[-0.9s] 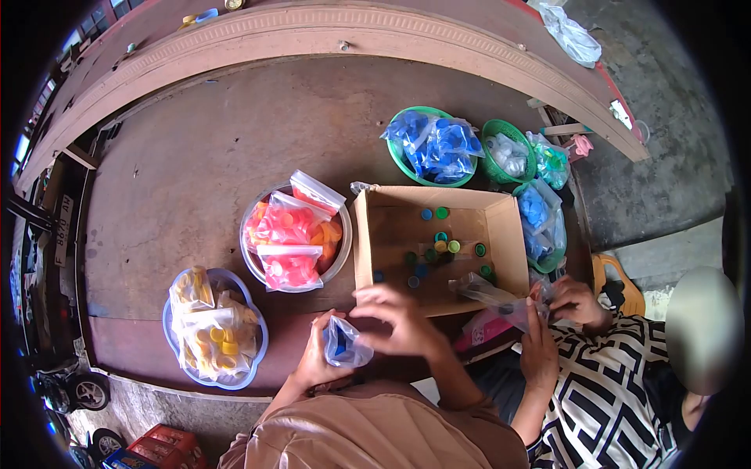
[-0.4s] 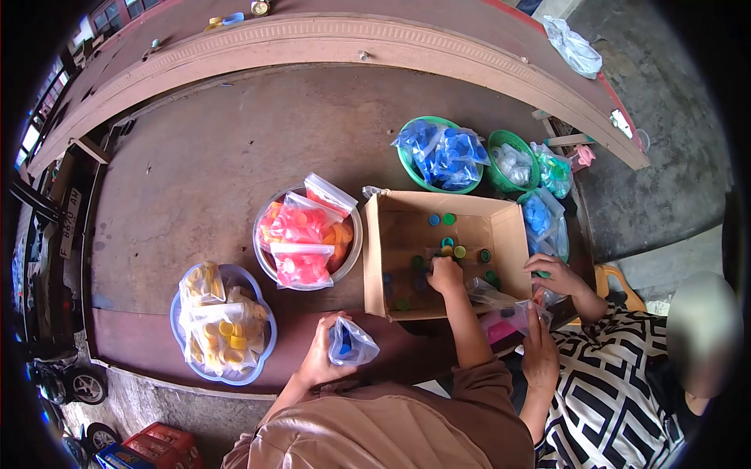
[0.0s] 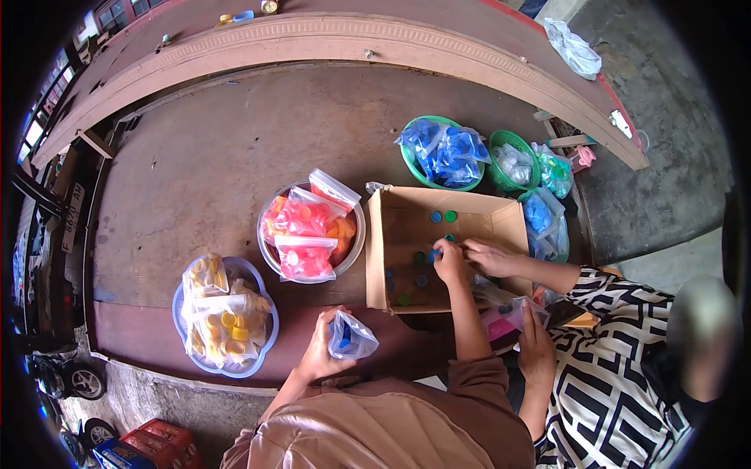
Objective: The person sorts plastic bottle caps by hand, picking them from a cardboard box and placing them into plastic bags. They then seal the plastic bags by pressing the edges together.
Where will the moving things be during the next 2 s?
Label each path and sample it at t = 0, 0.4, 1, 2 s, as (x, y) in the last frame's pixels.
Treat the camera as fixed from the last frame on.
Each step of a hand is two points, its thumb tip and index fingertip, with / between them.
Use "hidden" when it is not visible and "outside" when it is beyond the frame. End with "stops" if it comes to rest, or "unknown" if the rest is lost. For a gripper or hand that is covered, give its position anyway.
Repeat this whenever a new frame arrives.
teal bottle cap: (451, 238) (451, 238) hidden (349, 338)
right hand: (436, 252)/(433, 249) (391, 270)/(392, 265) (429, 243)/(434, 234) (354, 341)/(350, 317)

